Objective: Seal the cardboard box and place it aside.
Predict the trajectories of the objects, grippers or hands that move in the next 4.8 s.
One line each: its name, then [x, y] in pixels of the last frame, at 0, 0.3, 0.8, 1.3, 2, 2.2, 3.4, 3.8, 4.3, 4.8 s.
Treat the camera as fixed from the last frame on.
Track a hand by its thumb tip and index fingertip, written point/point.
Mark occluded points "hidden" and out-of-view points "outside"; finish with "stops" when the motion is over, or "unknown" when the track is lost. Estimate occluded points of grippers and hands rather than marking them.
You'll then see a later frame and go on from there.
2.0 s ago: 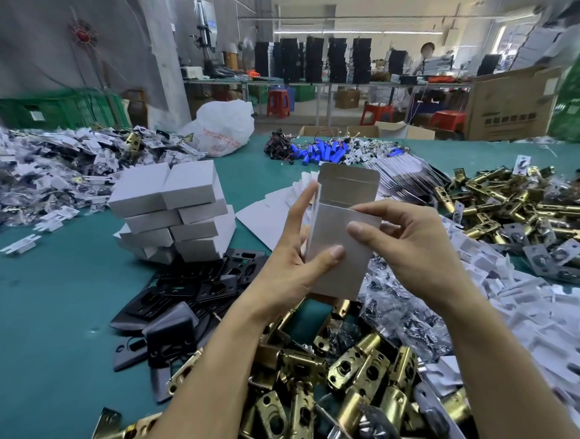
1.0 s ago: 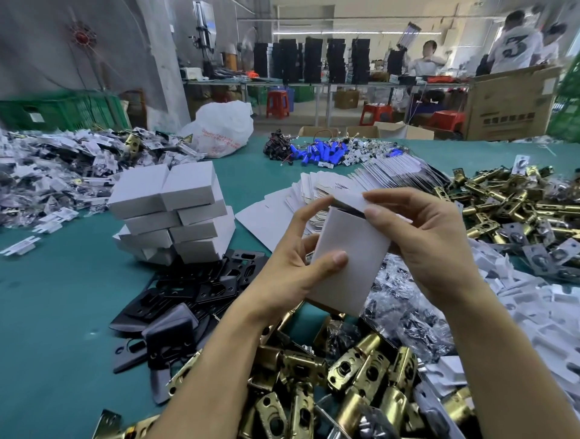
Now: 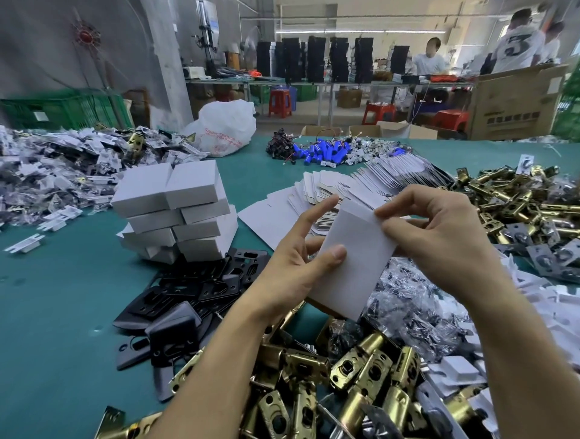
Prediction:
white cardboard box: [353, 260] [352, 256] [355, 254] [354, 256] [345, 256] [342, 259] [319, 225] [316, 203] [203, 162] [170, 163]
left hand: [342, 246]/[337, 198] [341, 241]/[339, 196] [341, 240]/[343, 198] [343, 239]/[343, 198] [339, 237]/[330, 193] [344, 242]/[328, 184] [312, 216]/[293, 174] [323, 225]/[295, 195] [205, 163]/[215, 187] [157, 160]/[168, 179]
right hand: [382, 222]/[376, 219] [359, 212]/[355, 196] [365, 206]/[367, 195] [370, 206]/[366, 201] [356, 230]/[347, 203] [350, 232]/[338, 208] [329, 251]/[334, 225] [334, 230]/[333, 209] [318, 235]/[313, 217] [313, 243]/[304, 232]

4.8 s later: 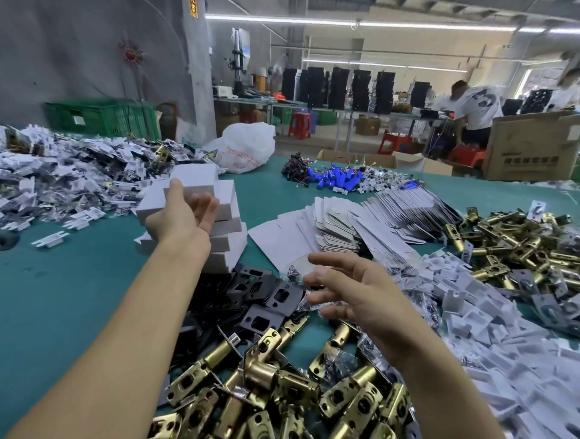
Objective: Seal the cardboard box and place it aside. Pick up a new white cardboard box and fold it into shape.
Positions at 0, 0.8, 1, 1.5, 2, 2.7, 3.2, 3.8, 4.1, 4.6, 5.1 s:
white cardboard box: hidden [281, 233] [281, 233] [296, 229] [364, 219] [374, 240] [327, 251] [304, 277] [296, 269] [324, 238] [336, 292]
flat white box blank: hidden hidden hidden hidden [331, 288] [280, 259] [258, 266] stops
left hand: [182, 177]/[189, 195] [317, 259]/[302, 256] [324, 261]/[311, 258] [279, 240]/[286, 243] [304, 242]/[305, 245] [286, 274]/[291, 254] [304, 238]/[304, 240] [262, 212]/[291, 230] [295, 212]/[300, 238] [370, 258]/[337, 229] [348, 244]/[356, 242]
right hand: [315, 269]/[308, 258] [306, 302]/[305, 309] [305, 305]/[302, 310] [330, 287]/[327, 289] [353, 252]/[348, 253] [376, 276]/[369, 273] [347, 273]/[335, 271] [310, 280]/[315, 252] [297, 289]/[289, 249] [312, 305]/[314, 234] [355, 273]/[344, 223]

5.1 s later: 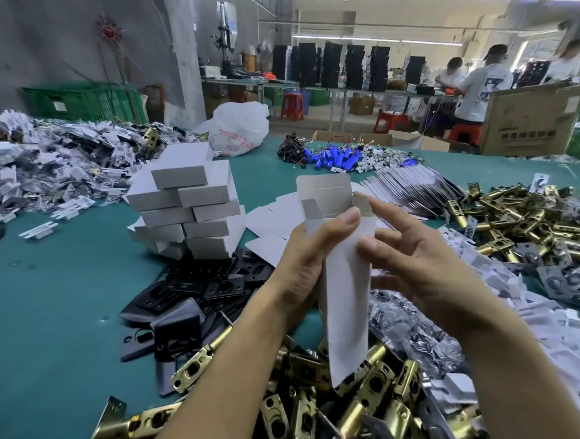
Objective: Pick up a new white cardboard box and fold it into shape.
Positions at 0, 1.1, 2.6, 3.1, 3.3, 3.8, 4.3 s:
white cardboard box: [344, 272] [361, 277] [358, 271] [356, 279] [355, 281] [342, 294] [342, 297]
left hand: [358, 220]/[363, 220] [345, 210]/[337, 228] [365, 237]/[340, 221] [376, 259]/[342, 224] [374, 256]/[343, 216] [373, 252]/[359, 235] [376, 268]/[358, 240]
right hand: [368, 250]/[353, 198] [373, 208]/[366, 233] [386, 218]/[382, 222] [388, 219]/[385, 179] [384, 220]/[388, 190] [363, 242]/[354, 233] [358, 244]/[369, 237]

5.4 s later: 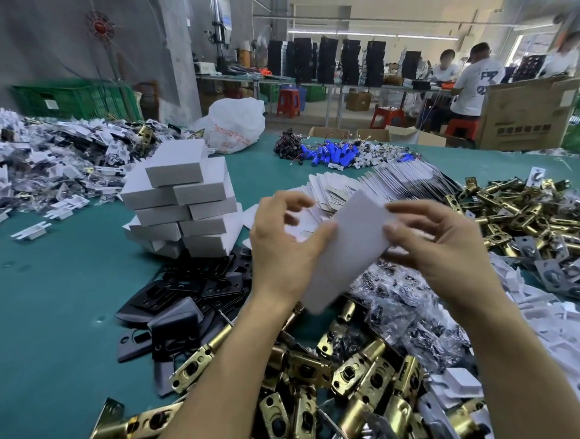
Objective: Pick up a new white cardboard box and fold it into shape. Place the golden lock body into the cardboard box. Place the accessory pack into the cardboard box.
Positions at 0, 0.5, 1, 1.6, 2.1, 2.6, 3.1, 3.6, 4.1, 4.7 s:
white cardboard box: [347, 249] [301, 222] [279, 215] [245, 169] [344, 246] [358, 246] [323, 228] [347, 222] [312, 212] [309, 217]
golden lock body: [305, 367] [305, 367] [305, 367] [309, 277] [429, 190] [391, 229] hidden hidden hidden hidden
left hand: [335, 219]/[316, 208] [287, 183]/[339, 207] [317, 222]/[286, 210] [298, 172]/[244, 164] [359, 304]/[347, 233] [376, 312]/[362, 239] [352, 262]/[358, 241] [336, 212]/[351, 227] [365, 250]/[312, 203] [349, 255]/[305, 218]
right hand: [384, 229]/[384, 209] [324, 270]/[311, 241] [305, 349]/[324, 315] [329, 262]/[333, 267] [471, 162]/[477, 168] [390, 190]/[411, 206] [356, 233]/[354, 215] [335, 256]/[342, 236] [330, 287]/[322, 258] [456, 275]/[453, 260]

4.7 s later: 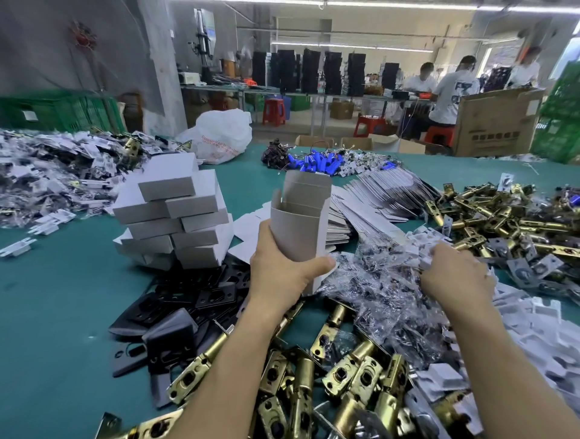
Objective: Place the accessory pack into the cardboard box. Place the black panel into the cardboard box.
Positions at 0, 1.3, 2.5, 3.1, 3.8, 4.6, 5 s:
white cardboard box: [299, 226] [311, 231] [313, 230] [282, 225] [222, 204] [275, 210] [309, 221]
black metal panel: hidden [247, 309] [247, 309] [247, 309] [288, 278] [346, 234] [372, 226]
left hand: [337, 261]/[296, 227] [337, 267]/[298, 241] [332, 265]/[288, 229] [317, 249]/[266, 223] [269, 222]/[203, 203] [314, 234]/[255, 205] [334, 246]/[282, 210]
right hand: [437, 277]/[434, 262] [337, 197]/[343, 197] [323, 210]/[338, 234] [340, 195]/[338, 214] [249, 303]/[257, 286] [352, 231]/[347, 222] [368, 222]/[376, 220]

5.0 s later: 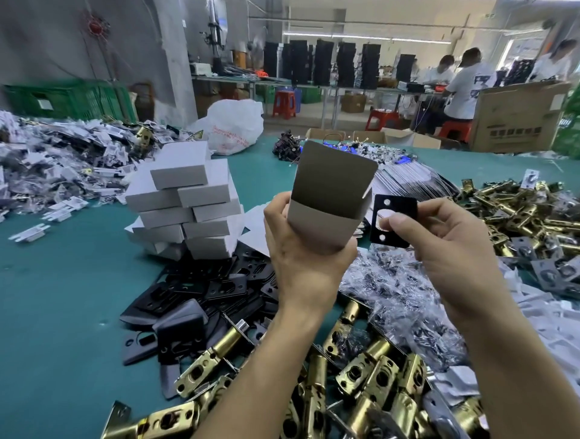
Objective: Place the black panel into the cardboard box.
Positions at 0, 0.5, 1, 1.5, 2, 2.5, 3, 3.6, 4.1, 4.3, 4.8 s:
white cardboard box: [326, 213] [331, 224] [335, 224] [310, 216] [341, 229] [333, 227] [334, 228] [308, 218] [305, 218] [307, 218] [311, 219]
black metal panel: [393, 220] [416, 218] [374, 195] [344, 165] [352, 193] [340, 194] hidden hidden hidden hidden hidden
left hand: [351, 240]/[298, 201] [357, 256]/[312, 215] [366, 249]/[313, 210] [359, 237]/[306, 214] [363, 252]/[318, 213] [369, 249]/[319, 213] [369, 253]/[319, 221] [346, 238]/[287, 202] [348, 242]/[291, 212] [348, 242]/[293, 213] [352, 244]/[298, 213]
right hand: [390, 216]/[398, 214] [409, 211]/[416, 186] [375, 190]/[399, 179] [366, 163]/[379, 155] [365, 189]/[363, 181] [351, 184]/[351, 175] [359, 193]/[347, 190] [343, 300]/[345, 265] [360, 293]/[361, 291] [359, 284]/[366, 288] [373, 282]/[364, 270]

